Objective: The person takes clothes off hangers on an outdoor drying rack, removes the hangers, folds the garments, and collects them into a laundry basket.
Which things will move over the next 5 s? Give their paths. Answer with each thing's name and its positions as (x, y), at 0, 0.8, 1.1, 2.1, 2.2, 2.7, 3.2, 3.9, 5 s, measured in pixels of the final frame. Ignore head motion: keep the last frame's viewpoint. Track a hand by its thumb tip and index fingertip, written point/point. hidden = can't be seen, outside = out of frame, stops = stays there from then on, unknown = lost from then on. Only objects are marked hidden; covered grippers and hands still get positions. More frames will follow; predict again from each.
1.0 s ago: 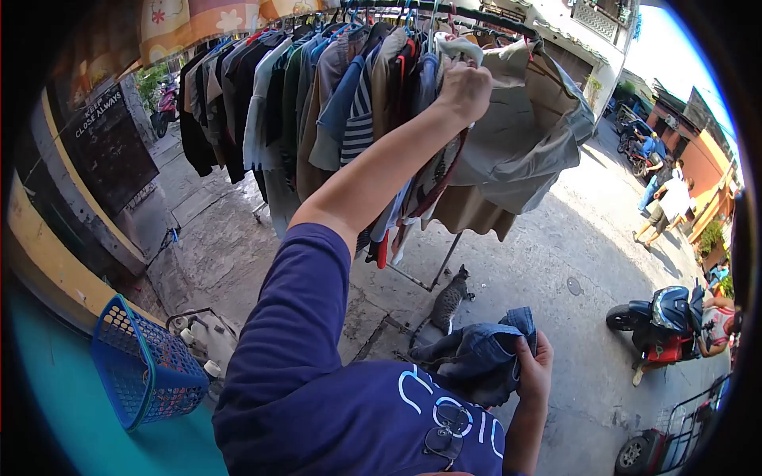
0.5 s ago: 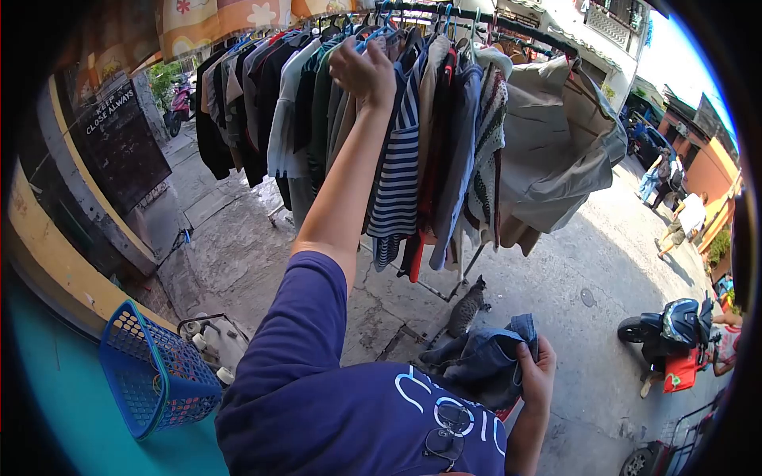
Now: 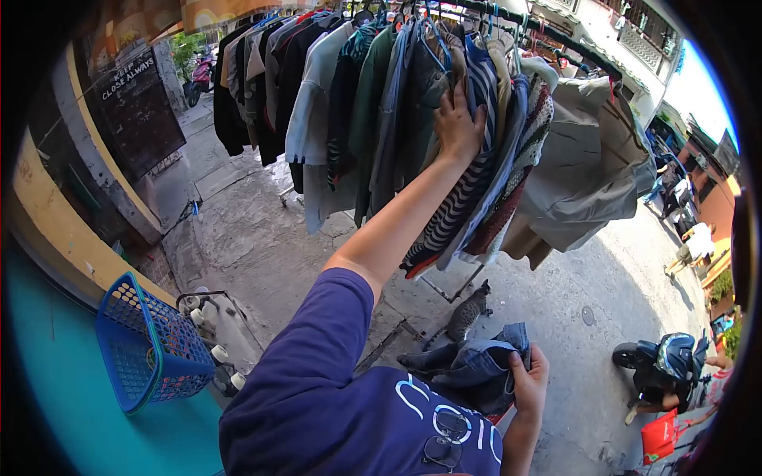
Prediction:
blue denim shorts: (479, 369) (469, 352) (476, 340) (456, 293) (463, 296) (484, 326) (513, 339) (542, 396) (519, 463)
grey shorts on blue hanger: (391, 131) (391, 131) (391, 131) (368, 115) (369, 114) (360, 112) (330, 248) (450, 338) (557, 221)
left hand: (482, 109)/(458, 84) (411, 186)/(402, 161) (396, 237)/(391, 228) (405, 38)/(403, 35) (408, 44)/(407, 40) (421, 28)/(422, 32) (289, 197)/(289, 198) (454, 273)/(445, 254) (562, 97)/(564, 96)
right hand: (512, 352)/(512, 350) (503, 330)/(500, 326) (511, 316)/(510, 312) (507, 304)/(507, 289) (509, 310)/(510, 297) (516, 331)/(521, 320) (547, 338)/(550, 326) (570, 387)/(574, 377) (572, 468)/(580, 465)

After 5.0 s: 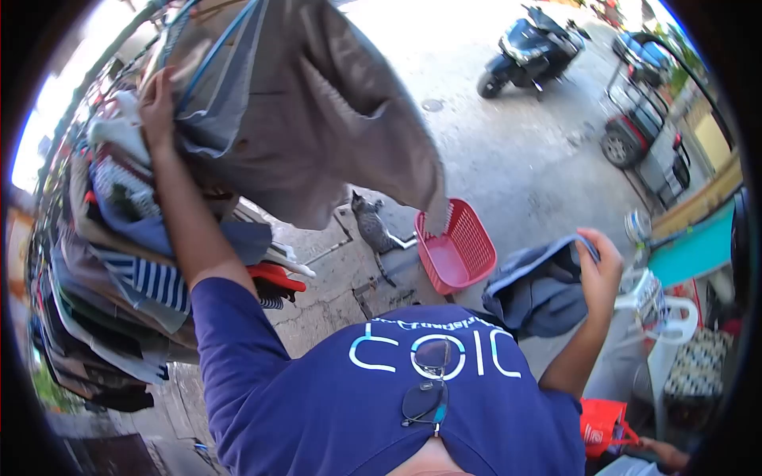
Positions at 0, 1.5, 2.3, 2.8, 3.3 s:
blue denim shorts: (538, 289) (483, 231) (475, 208) (477, 245) hidden
grey shorts on blue hanger: (304, 119) (313, 169) (313, 169) (313, 169) hidden
left hand: (165, 74)/(170, 68) (435, 209)/(447, 203) (445, 192)/(457, 187) (401, 260)/(401, 254) (515, 281)/(514, 278)
right hand: (581, 242)/(584, 232) (509, 276)/(506, 265) (484, 228)/(490, 214) (487, 283)/(491, 281) (658, 354)/(665, 349)

